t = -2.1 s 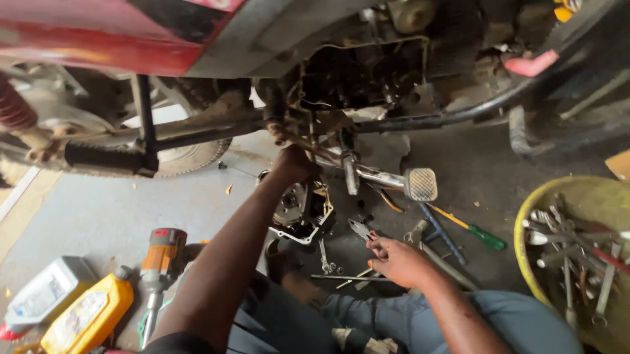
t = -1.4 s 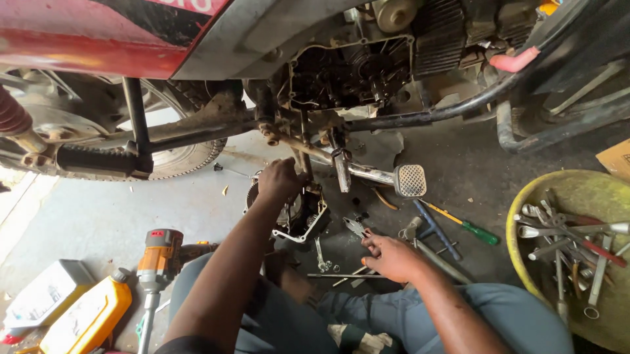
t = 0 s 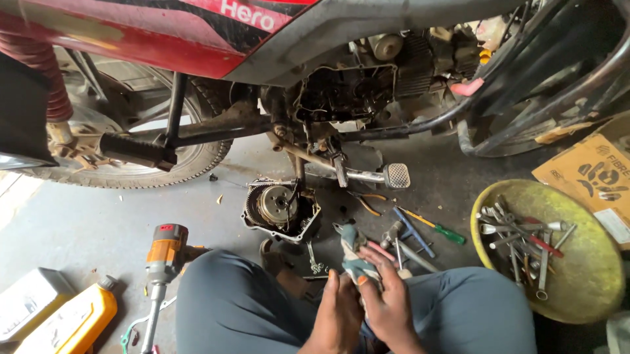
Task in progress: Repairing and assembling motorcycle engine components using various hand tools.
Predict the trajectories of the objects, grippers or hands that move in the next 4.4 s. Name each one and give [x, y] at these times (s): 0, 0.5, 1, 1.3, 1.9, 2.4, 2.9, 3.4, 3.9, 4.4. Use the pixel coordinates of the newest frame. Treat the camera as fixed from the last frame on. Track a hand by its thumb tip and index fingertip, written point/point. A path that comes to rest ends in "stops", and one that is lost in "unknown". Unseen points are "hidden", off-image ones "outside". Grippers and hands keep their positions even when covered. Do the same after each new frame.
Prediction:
green and white rag: [358, 260] [369, 260] [358, 268] [388, 272] [365, 264] [367, 272] [337, 277] [384, 257] [352, 278] [313, 272]
left hand: [331, 274]/[365, 268] [345, 282]/[370, 270] [317, 271]/[344, 241] [325, 268]/[350, 250] [333, 282]/[368, 269] [316, 276]/[348, 248] [302, 270]/[346, 259] [337, 288]/[371, 264] [359, 291]/[346, 249] [310, 261]/[314, 257]
right hand: [362, 281]/[357, 257] [384, 252]/[382, 248] [349, 265]/[359, 245] [394, 260]/[385, 248] [357, 266]/[362, 248] [359, 275]/[364, 259] [332, 280]/[337, 251] [372, 255]/[370, 249] [370, 288]/[361, 258] [332, 306]/[331, 281]

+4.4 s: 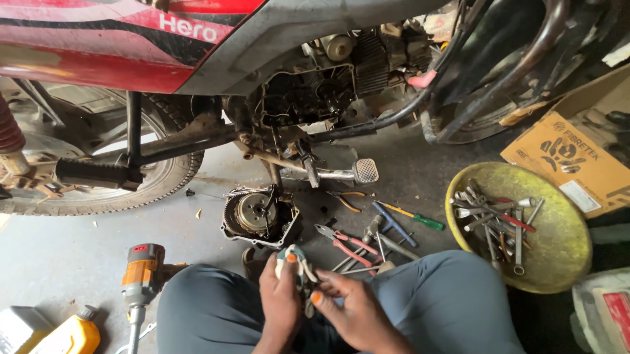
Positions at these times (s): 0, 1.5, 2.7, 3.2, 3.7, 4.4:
green and white rag: [297, 270] [347, 314] hidden [388, 226] [359, 210] [354, 291]
blue T-handle socket wrench: [393, 223] [393, 223] [407, 199] [436, 223] [471, 250] [377, 157]
left hand: [292, 259]/[295, 255] [400, 334]/[381, 320] unknown
right hand: [317, 300]/[315, 276] [395, 216]/[399, 216] [411, 207]/[417, 207] [421, 244]/[425, 235] [530, 280]/[521, 267] [389, 186]/[383, 166]

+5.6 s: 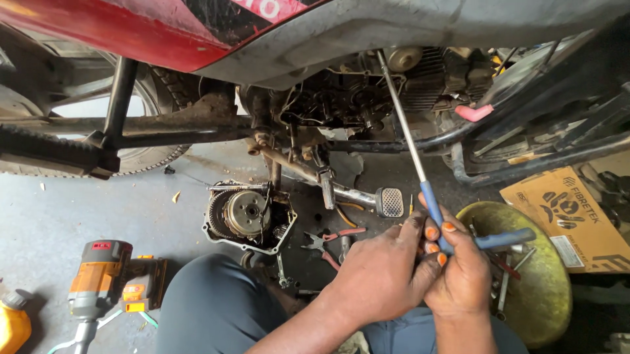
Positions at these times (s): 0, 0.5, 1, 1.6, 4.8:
blue T-handle socket wrench: [425, 185] [419, 194] [413, 207] [413, 190] [380, 242]
left hand: [441, 261]/[417, 217] [436, 241]/[419, 218] [435, 253]/[413, 271] [434, 221]/[438, 235] [436, 206]/[439, 225]
right hand: [450, 227]/[427, 201] [444, 230]/[442, 203] outside/[595, 243] outside/[402, 282] [399, 314]/[381, 309]

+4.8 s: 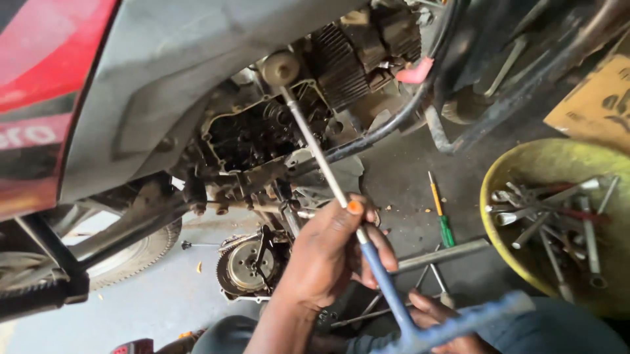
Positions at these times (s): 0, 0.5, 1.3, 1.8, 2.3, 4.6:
blue T-handle socket wrench: [362, 238] [383, 199] [393, 187] [418, 162] [422, 164] [443, 122]
left hand: [349, 199]/[369, 215] [372, 165]/[395, 181] [377, 155]/[401, 166] [458, 238]/[420, 221] [454, 218]/[447, 223] unknown
right hand: [431, 301]/[418, 298] [419, 278]/[406, 246] [449, 264]/[414, 247] [481, 224]/[473, 197] [583, 156]/[593, 198] [441, 133]/[422, 133]

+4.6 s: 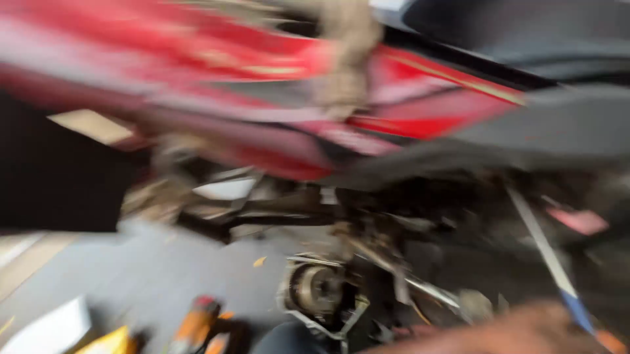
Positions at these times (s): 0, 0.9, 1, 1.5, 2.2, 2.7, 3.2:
blue T-handle socket wrench: [563, 287] [545, 314] [550, 322] [538, 329] [534, 322] [549, 330] [535, 328]
right hand: [556, 294]/[535, 281] outside outside outside outside outside outside

